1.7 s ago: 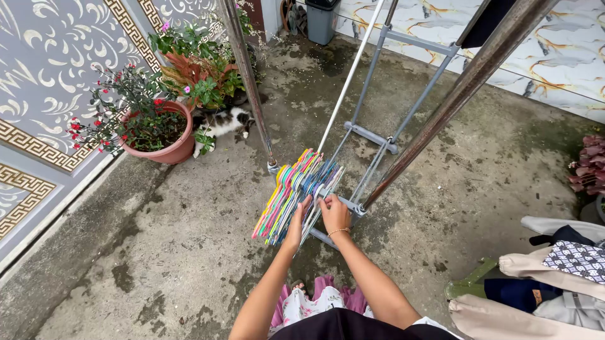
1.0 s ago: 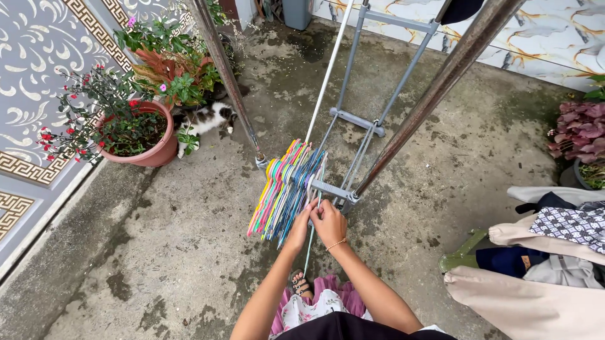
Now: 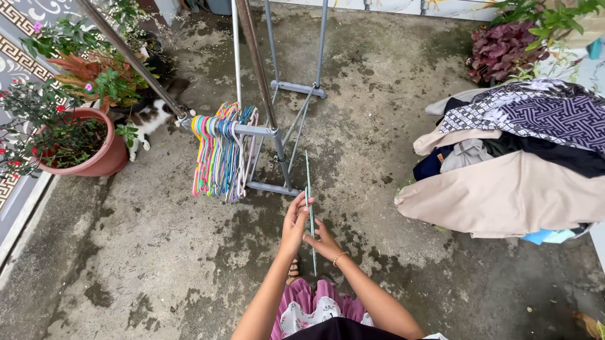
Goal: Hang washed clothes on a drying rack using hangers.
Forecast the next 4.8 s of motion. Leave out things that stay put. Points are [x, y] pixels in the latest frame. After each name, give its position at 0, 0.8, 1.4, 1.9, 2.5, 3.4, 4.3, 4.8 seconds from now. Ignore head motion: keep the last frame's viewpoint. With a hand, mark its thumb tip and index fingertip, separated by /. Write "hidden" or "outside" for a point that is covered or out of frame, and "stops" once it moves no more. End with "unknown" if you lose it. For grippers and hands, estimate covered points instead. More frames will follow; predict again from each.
mint green plastic hanger: [310, 208] [470, 213] [539, 222] [594, 180] outside outside outside outside
purple and white batik shirt: [534, 113] [534, 113] [534, 113] [534, 113] [529, 100] [495, 101] [487, 122] [554, 102]
left hand: [305, 207]/[305, 193] [419, 207]/[423, 193] [475, 183]/[481, 174] [512, 136]/[518, 131] [546, 109]/[551, 98] [571, 84]/[564, 93] [526, 114]/[530, 124] outside
right hand: [303, 237]/[317, 218] [440, 244]/[462, 238] [497, 227]/[515, 224] [541, 174]/[555, 179] [559, 151]/[575, 157] [582, 101]/[601, 96] [592, 89]/[579, 77] outside

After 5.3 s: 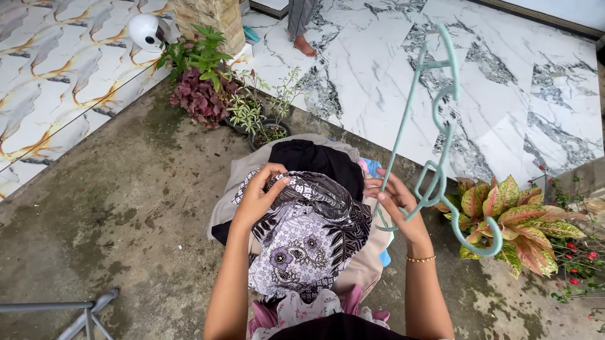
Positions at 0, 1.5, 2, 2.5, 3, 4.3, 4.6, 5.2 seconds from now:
mint green plastic hanger: [427, 156] [357, 161] [306, 166] [260, 174] [245, 205] [189, 219] [189, 243] [193, 231]
purple and white batik shirt: [304, 231] [301, 243] [295, 248] [288, 246] [244, 296] [202, 305] [206, 301] [235, 280]
left hand: [288, 181]/[284, 175] [314, 175]/[303, 156] [268, 174]/[272, 179] [227, 193]/[237, 196] [160, 227]/[144, 228] [181, 305]/[150, 282] [163, 285]/[147, 281] [171, 262]/[169, 276]
right hand: [378, 196]/[378, 171] [305, 207]/[299, 204] [295, 232]/[302, 230] [325, 177]/[301, 169] [298, 224]/[279, 221] [233, 223]/[219, 220] [225, 241]/[211, 236] [223, 210]/[224, 199]

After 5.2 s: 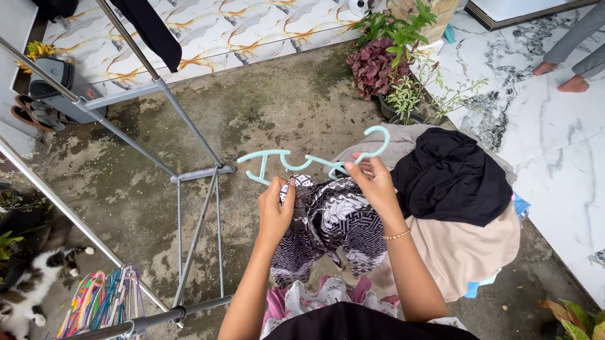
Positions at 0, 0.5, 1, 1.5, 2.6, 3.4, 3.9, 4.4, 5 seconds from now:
mint green plastic hanger: [317, 170] [311, 170] [314, 171] [310, 169] [309, 171] [312, 169] [311, 170] [305, 176] [305, 177]
purple and white batik shirt: [329, 225] [329, 223] [340, 216] [334, 225] [337, 220] [330, 221] [334, 229] [326, 234] [332, 236]
left hand: [293, 182]/[286, 192] [297, 188]/[292, 193] [321, 197]/[317, 183] [322, 197]/[319, 193] [321, 196]/[316, 194] [322, 194]/[316, 189] [319, 197]/[319, 192] [327, 204]/[319, 194] [332, 207]/[332, 198]
right hand: [349, 166]/[351, 158] [331, 189]/[330, 186] [334, 191]/[331, 186] [335, 195]/[334, 193] [333, 199]/[333, 196] [333, 199]/[334, 194] [330, 194]/[331, 190] stops

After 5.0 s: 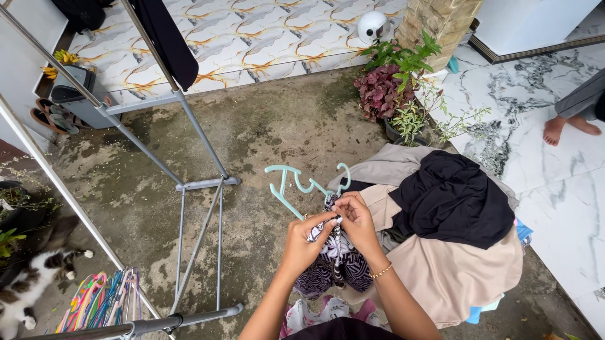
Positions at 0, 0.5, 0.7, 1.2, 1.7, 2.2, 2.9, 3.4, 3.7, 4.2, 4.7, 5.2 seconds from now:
mint green plastic hanger: [310, 194] [322, 208] [327, 213] [318, 224] [321, 224] [325, 227] [356, 233] [370, 225] [382, 218] [365, 217] [303, 202] [285, 204]
purple and white batik shirt: [333, 253] [323, 270] [310, 270] [308, 259] [309, 252] [316, 253] [306, 231] [310, 231] [301, 230] [306, 254] [301, 232] [287, 236]
left hand: [335, 224]/[336, 215] [335, 255]/[338, 248] [311, 243]/[305, 239] [280, 230]/[273, 215] [258, 216]/[258, 208] [266, 207]/[268, 215] [316, 230]/[305, 230] [271, 212]/[265, 195] [251, 219]/[246, 213] [289, 227]/[286, 218] [232, 224]/[227, 217] [211, 218]/[206, 214]
right hand: [334, 209]/[336, 208] [330, 209]/[318, 193] [332, 213]/[321, 190] [334, 229]/[306, 216] [343, 231]/[313, 217] [340, 238]/[311, 222] [325, 229]/[325, 227] [335, 225]/[337, 224] [342, 213]/[338, 208] [316, 225]/[323, 213] [350, 206]/[355, 184] [335, 206]/[335, 196]

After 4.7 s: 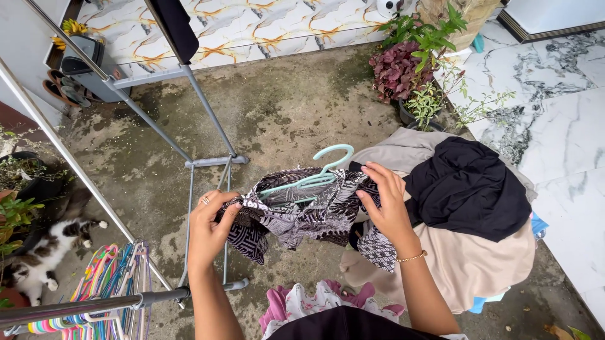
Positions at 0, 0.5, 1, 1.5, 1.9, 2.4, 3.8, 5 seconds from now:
mint green plastic hanger: [310, 186] [292, 187] [305, 185] [324, 187] [294, 171] [288, 180] [292, 181] [204, 58]
purple and white batik shirt: [307, 215] [294, 218] [302, 214] [307, 223] [304, 215] [298, 217] [298, 218] [248, 138]
left hand: [239, 205]/[234, 198] [218, 198]/[214, 194] [217, 210]/[210, 193] [253, 217]/[236, 192] [234, 188]/[225, 192] [219, 184]/[215, 185] [281, 197]/[265, 207] [124, 118]/[110, 109]
right hand: [359, 191]/[364, 169] [343, 191]/[344, 181] [358, 187]/[360, 178] [374, 184]/[377, 176] [362, 176]/[366, 167] [359, 189]/[359, 186] [377, 168]/[364, 155] [277, 59]/[280, 68]

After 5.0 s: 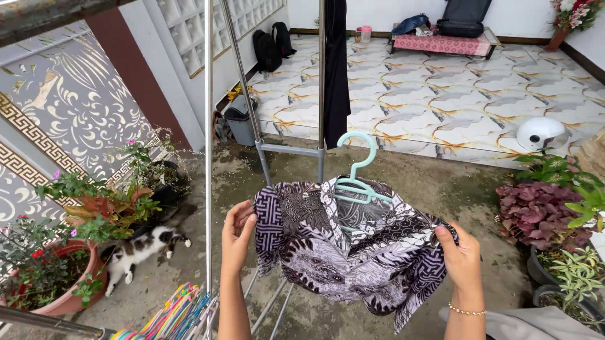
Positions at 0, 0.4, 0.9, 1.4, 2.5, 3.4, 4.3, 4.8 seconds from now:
mint green plastic hanger: [354, 189] [357, 111] [361, 38] outside outside hidden hidden hidden
purple and white batik shirt: [352, 247] [355, 191] [358, 138] [342, 95] [316, 96] [316, 96] [316, 96] hidden
left hand: [254, 217]/[247, 203] [259, 182]/[253, 165] [275, 108]/[268, 90] [273, 127]/[269, 111] [277, 123]/[279, 114] [223, 254]/[216, 244] outside outside
right hand: [439, 228]/[436, 236] [431, 154]/[431, 162] [438, 60]/[436, 71] [415, 20]/[413, 27] [388, 25]/[391, 20] [261, 194]/[258, 175] outside outside

